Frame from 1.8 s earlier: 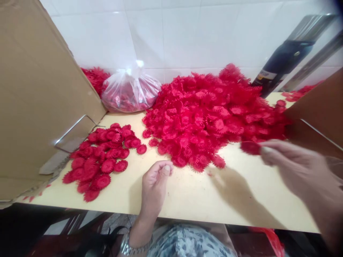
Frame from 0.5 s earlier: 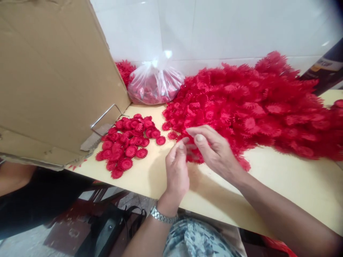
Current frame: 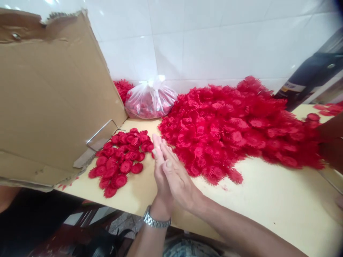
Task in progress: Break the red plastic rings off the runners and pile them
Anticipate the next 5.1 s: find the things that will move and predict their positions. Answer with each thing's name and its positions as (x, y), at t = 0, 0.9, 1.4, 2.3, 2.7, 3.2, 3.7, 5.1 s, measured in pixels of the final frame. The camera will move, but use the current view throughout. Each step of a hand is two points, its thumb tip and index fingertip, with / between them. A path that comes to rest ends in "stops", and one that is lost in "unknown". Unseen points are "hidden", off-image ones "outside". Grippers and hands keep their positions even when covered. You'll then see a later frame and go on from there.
stack of red fringed flower rings: hidden hidden hidden hidden hidden (163, 175) (178, 175) (174, 178)
right hand: (164, 160)/(160, 140) (168, 142)/(164, 122) (171, 134)/(168, 120) (169, 137)/(165, 120) (165, 137)/(163, 121) (171, 174)/(168, 168) (175, 177)/(174, 182) (182, 170)/(181, 176)

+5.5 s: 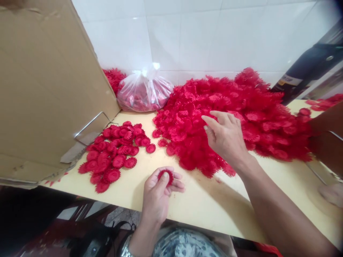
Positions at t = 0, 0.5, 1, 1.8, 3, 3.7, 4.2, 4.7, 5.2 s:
stack of red fringed flower rings: (166, 177) (169, 178) (169, 180) (172, 174) (170, 175) (168, 179) (165, 169) (168, 176) (169, 181)
left hand: (172, 170)/(172, 170) (173, 167)/(174, 177) (157, 166)/(173, 178) (165, 165)/(177, 172) (163, 167)/(169, 185) (167, 173)/(167, 179) (164, 169)/(165, 176) (170, 171)/(169, 171) (170, 176)/(162, 171)
right hand: (207, 126)/(202, 119) (172, 163)/(170, 165) (171, 175)/(171, 176) (200, 129)/(194, 132) (172, 168)/(170, 174) (164, 170)/(174, 178) (163, 174)/(168, 173) (204, 124)/(203, 114) (166, 169)/(174, 178)

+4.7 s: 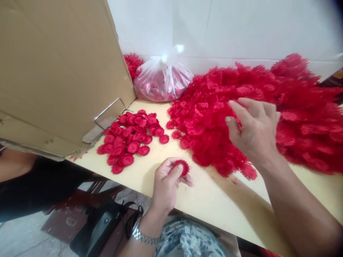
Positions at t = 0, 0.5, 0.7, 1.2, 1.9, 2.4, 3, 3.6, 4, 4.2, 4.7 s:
stack of red fringed flower rings: (181, 168) (182, 173) (182, 175) (180, 168) (178, 170) (181, 164) (177, 170) (183, 173) (194, 171) (191, 177) (189, 169)
left hand: (185, 163)/(182, 163) (183, 168)/(176, 162) (184, 169)/(178, 163) (179, 162)/(176, 164) (174, 157)/(176, 169) (185, 165)/(185, 165) (185, 168)/(182, 164) (184, 159)/(180, 175) (199, 171)/(199, 172) (195, 171)/(194, 178) (190, 163)/(188, 176)
right hand: (229, 117)/(228, 105) (180, 161)/(187, 171) (179, 162)/(185, 173) (182, 158)/(189, 170) (178, 162)/(183, 166) (183, 156)/(191, 168) (200, 139)/(203, 147) (194, 160)/(194, 154) (197, 159)/(195, 164) (229, 127)/(221, 132) (190, 175)/(194, 171)

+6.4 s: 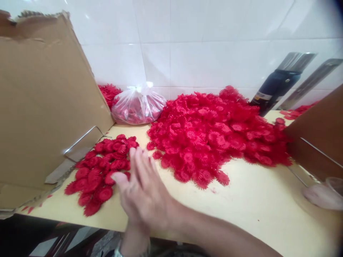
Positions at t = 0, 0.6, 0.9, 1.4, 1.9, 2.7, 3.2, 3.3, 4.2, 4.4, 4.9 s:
stack of red fringed flower rings: hidden hidden hidden hidden hidden hidden hidden hidden (164, 185) (167, 187) (165, 193)
left hand: (122, 177)/(137, 154) (137, 169)/(149, 154) (120, 184)/(132, 157) (115, 193)/(127, 161) (116, 202)/(128, 162) (136, 171)/(148, 150) (137, 175)/(152, 154) (135, 172)/(148, 153) (152, 173)/(164, 169) (169, 184)/(170, 173) (169, 189)/(168, 183)
right hand: (120, 183)/(135, 149) (131, 176)/(139, 144) (115, 224)/(128, 164) (114, 237)/(126, 170) (114, 237)/(122, 171) (135, 174)/(140, 145) (135, 168)/(141, 141) (131, 182)/(136, 150) (165, 188)/(157, 185) (172, 184)/(163, 175) (171, 185)/(167, 178)

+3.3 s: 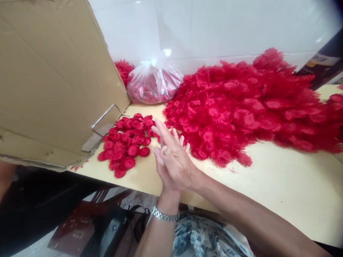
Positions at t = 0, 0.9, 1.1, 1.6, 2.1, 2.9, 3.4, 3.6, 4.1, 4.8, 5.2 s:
stack of red fringed flower rings: hidden (182, 158) (185, 160) (183, 165) (180, 169) (182, 169) (195, 165) (198, 162) (200, 164) (199, 158) (197, 165)
left hand: (155, 143)/(166, 128) (169, 147)/(182, 144) (187, 157)/(188, 147) (187, 162)/(186, 156) (185, 160)/(184, 165) (187, 164)/(186, 168) (196, 150)/(195, 163) (200, 148)/(204, 156) (202, 156)/(202, 163) (202, 158)/(207, 157) (200, 160)/(202, 164)
right hand: (152, 151)/(155, 122) (183, 160)/(175, 157) (189, 158)/(181, 149) (189, 159)/(184, 153) (185, 167)/(184, 160) (210, 137)/(205, 138) (217, 126)/(214, 117) (197, 158)/(198, 157) (227, 123)/(219, 127) (198, 158)/(200, 160) (222, 133)/(214, 136)

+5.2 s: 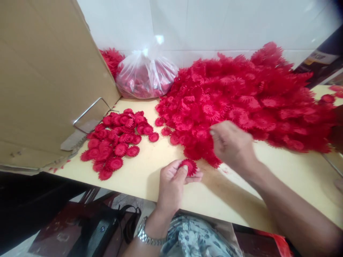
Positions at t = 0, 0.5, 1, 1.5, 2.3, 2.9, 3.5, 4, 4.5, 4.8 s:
left hand: (192, 162)/(194, 166) (188, 160)/(193, 157) (190, 163)/(195, 158) (187, 161)/(190, 156) (189, 164)/(193, 164) (189, 164)/(197, 162) (187, 163)/(190, 160) (194, 166)/(199, 162) (186, 163)/(193, 159) (185, 162)/(191, 156)
right hand: (216, 133)/(207, 135) (186, 163)/(189, 162) (190, 157)/(188, 163) (212, 122)/(209, 116) (208, 138)/(205, 144) (190, 166)/(190, 168) (241, 99)/(226, 95) (189, 163)/(191, 167) (190, 159)/(184, 160) (189, 162)/(187, 167)

